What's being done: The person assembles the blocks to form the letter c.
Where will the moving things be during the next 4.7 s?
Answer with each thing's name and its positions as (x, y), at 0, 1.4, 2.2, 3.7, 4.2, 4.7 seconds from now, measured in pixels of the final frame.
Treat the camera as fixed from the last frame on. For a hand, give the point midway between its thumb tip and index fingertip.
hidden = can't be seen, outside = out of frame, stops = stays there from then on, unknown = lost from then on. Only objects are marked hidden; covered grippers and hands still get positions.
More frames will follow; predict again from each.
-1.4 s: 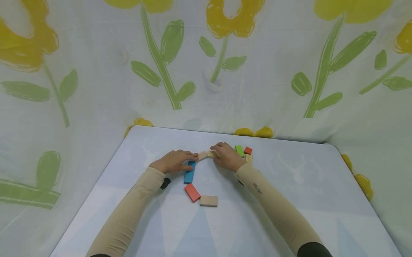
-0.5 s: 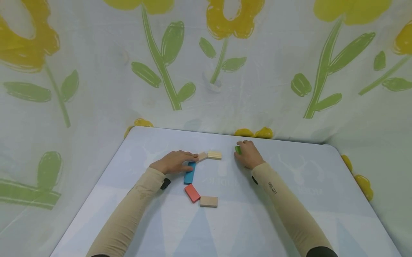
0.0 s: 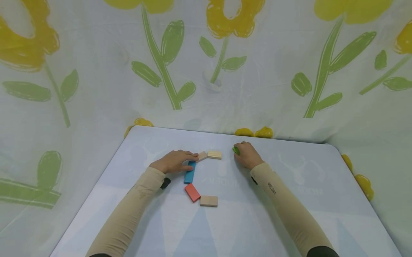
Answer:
green rectangular block: (236, 151) (233, 155) (229, 159) stops
right hand: (234, 151) (229, 156) (225, 160) (223, 160) (225, 158) (235, 158)

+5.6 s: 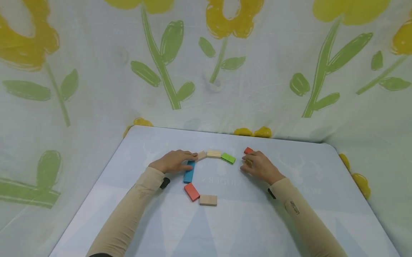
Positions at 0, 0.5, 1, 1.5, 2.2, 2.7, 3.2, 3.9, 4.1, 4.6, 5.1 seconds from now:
striped wooden block: (248, 163) (246, 167) (246, 167) (246, 168) (246, 167) (239, 174) (232, 185) (226, 193) (225, 193) stops
right hand: (241, 165) (246, 168) (246, 169) (245, 170) (245, 169) (238, 177) (231, 188) (224, 196) (224, 196) (221, 198) (221, 199)

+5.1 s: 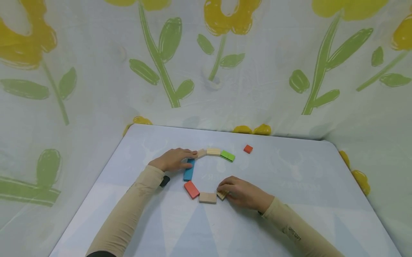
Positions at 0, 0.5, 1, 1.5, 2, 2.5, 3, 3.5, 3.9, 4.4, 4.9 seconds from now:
right hand: (220, 197) (225, 189) (234, 175) (243, 163) (249, 156) (249, 151) (248, 148) (247, 149) (246, 150) (248, 149) (250, 151)

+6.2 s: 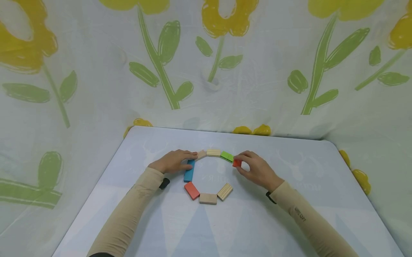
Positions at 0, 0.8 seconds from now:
small red square block: (237, 163) (233, 176)
right hand: (235, 165) (230, 178)

